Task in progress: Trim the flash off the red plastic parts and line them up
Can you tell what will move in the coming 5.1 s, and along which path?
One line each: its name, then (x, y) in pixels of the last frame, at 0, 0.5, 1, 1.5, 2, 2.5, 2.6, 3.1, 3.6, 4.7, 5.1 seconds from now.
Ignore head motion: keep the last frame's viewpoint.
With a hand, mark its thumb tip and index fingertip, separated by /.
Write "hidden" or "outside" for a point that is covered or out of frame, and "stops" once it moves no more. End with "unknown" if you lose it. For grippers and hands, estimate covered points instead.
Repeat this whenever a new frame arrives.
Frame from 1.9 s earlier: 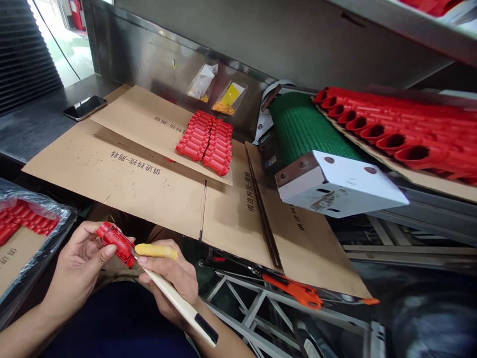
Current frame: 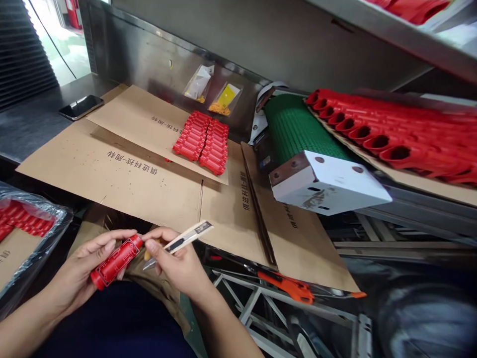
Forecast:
cream-handled utility knife: (179, 244) (179, 303) (175, 294) (177, 298) (172, 311) (177, 251) (172, 244) (183, 296) (173, 304) (177, 283) (170, 290)
red plastic tube part: (117, 262) (109, 243) (110, 244) (107, 246) (112, 240) (117, 247) (114, 246) (110, 243) (113, 242) (122, 228) (122, 229)
left hand: (114, 237)/(130, 234) (114, 241)/(118, 233) (116, 243)/(120, 235) (109, 247)/(112, 235) (114, 237)/(106, 218) (119, 250)/(109, 221) (118, 253)/(111, 226) (108, 243)/(104, 217) (112, 235)/(114, 213) (121, 220)/(126, 206) (118, 223)/(125, 208)
right hand: (145, 241)/(144, 245) (141, 271)/(135, 256) (138, 265)/(132, 256) (141, 268)/(137, 258) (136, 268)/(128, 261) (146, 249)/(143, 243) (149, 242)/(145, 239) (144, 274)/(138, 264) (132, 273)/(121, 259) (137, 268)/(130, 254) (128, 276)/(119, 259)

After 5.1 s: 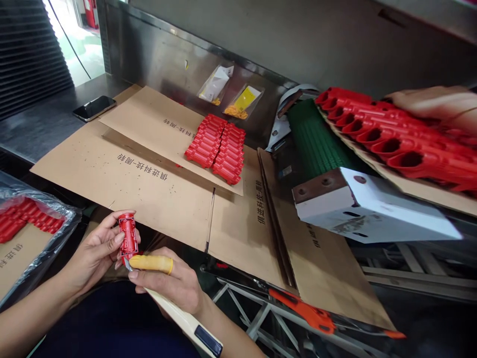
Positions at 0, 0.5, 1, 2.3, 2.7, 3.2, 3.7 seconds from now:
cream-handled utility knife: (176, 313) (169, 320) (188, 293) (184, 302) (197, 293) (197, 284) (176, 310)
red plastic tube part: (128, 238) (130, 238) (137, 254) (136, 259) (132, 256) (134, 266) (129, 255)
left hand: (124, 232)/(132, 215) (129, 232)/(134, 216) (131, 243)/(132, 226) (133, 253)/(130, 235) (130, 248)/(129, 230) (130, 255)/(133, 237) (130, 257)/(130, 238)
right hand: (132, 290)/(123, 274) (134, 278)/(122, 279) (153, 260)/(150, 246) (150, 264)/(146, 251) (158, 262)/(152, 255) (156, 257)/(150, 253) (143, 268)/(138, 256)

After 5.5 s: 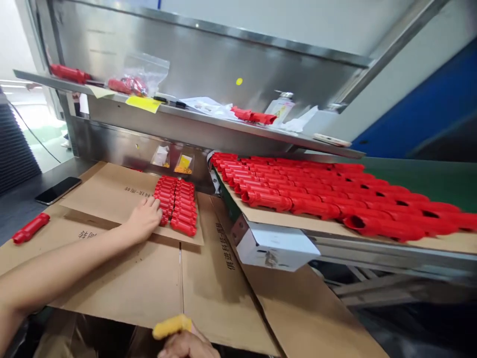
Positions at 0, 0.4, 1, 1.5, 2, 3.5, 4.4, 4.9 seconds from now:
cream-handled utility knife: hidden (181, 325) outside outside outside outside outside outside
red plastic tube part: (157, 218) (116, 326) (89, 340) (65, 345) outside (68, 351) outside outside
left hand: (154, 217)/(158, 218) (120, 325)/(133, 313) (75, 348)/(74, 340) (78, 323)/(81, 298) (76, 326)/(87, 310) (74, 334)/(81, 313) (82, 336)/(102, 320) (84, 335)/(103, 322)

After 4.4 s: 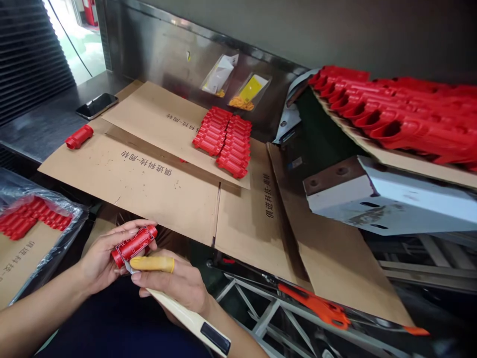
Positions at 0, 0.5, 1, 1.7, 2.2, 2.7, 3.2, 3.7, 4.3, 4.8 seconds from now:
cream-handled utility knife: (180, 313) (183, 314) (193, 315) (189, 305) (193, 302) (208, 265) (192, 300) (181, 319) (199, 297) (181, 298)
red plastic tube part: (134, 246) (135, 246) (132, 228) (128, 234) (126, 236) (132, 235) (130, 234) (130, 235) (133, 240) (133, 242)
left hand: (140, 230)/(152, 224) (141, 229)/(152, 226) (132, 222)/(129, 212) (132, 234)/(119, 221) (128, 239)/(112, 226) (132, 229)/(126, 218) (127, 233)/(120, 220) (129, 232)/(121, 221) (130, 237)/(123, 226) (140, 244)/(134, 238)
right hand: (139, 290)/(130, 277) (139, 289)/(131, 279) (144, 285)/(134, 277) (157, 265)/(152, 254) (157, 265)/(155, 257) (169, 252)/(165, 242) (156, 267)/(153, 256) (153, 270)/(146, 262) (161, 265)/(157, 254) (148, 260)/(144, 251)

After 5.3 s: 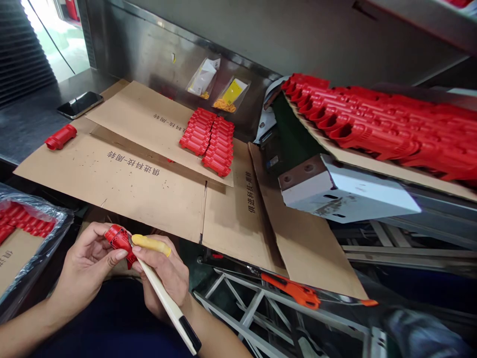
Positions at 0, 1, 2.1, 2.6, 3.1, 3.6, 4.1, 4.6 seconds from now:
cream-handled utility knife: (167, 301) (184, 293) (181, 291) (182, 301) (183, 250) (187, 275) (178, 286) (178, 290)
red plastic tube part: (121, 244) (115, 242) (111, 244) (117, 240) (121, 242) (125, 249) (129, 253) (130, 254)
left hand: (127, 245)/(121, 239) (122, 241)/(118, 228) (116, 245)/(115, 233) (119, 236)/(116, 219) (121, 239)/(120, 213) (122, 241)/(124, 222) (129, 248)/(127, 228) (131, 248)/(127, 229)
right hand: (140, 261)/(131, 253) (148, 260)/(142, 248) (145, 264)/(142, 257) (144, 264)/(137, 260) (150, 242)/(147, 235) (151, 248)/(145, 239) (145, 259)/(138, 245) (146, 260)/(140, 247)

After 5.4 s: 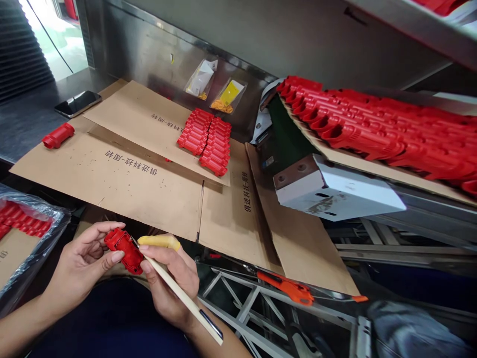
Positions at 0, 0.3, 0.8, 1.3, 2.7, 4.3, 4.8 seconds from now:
cream-handled utility knife: (180, 294) (178, 293) (152, 310) (194, 260) (161, 302) (214, 233) (168, 250)
red plastic tube part: (125, 250) (125, 252) (116, 244) (120, 247) (126, 252) (84, 136) hidden
red plastic tube part: (189, 146) (189, 146) (189, 146) (189, 146) (189, 146) (168, 210) (149, 228)
left hand: (125, 248)/(121, 225) (127, 248)/(124, 228) (126, 251)/(120, 230) (116, 237)/(119, 218) (125, 241)/(128, 223) unknown
right hand: (145, 262)/(139, 249) (141, 263)/(136, 250) (135, 259)/(124, 252) (180, 267)/(171, 264) (139, 257)/(131, 248) (185, 221)/(182, 222) (133, 230)/(147, 237)

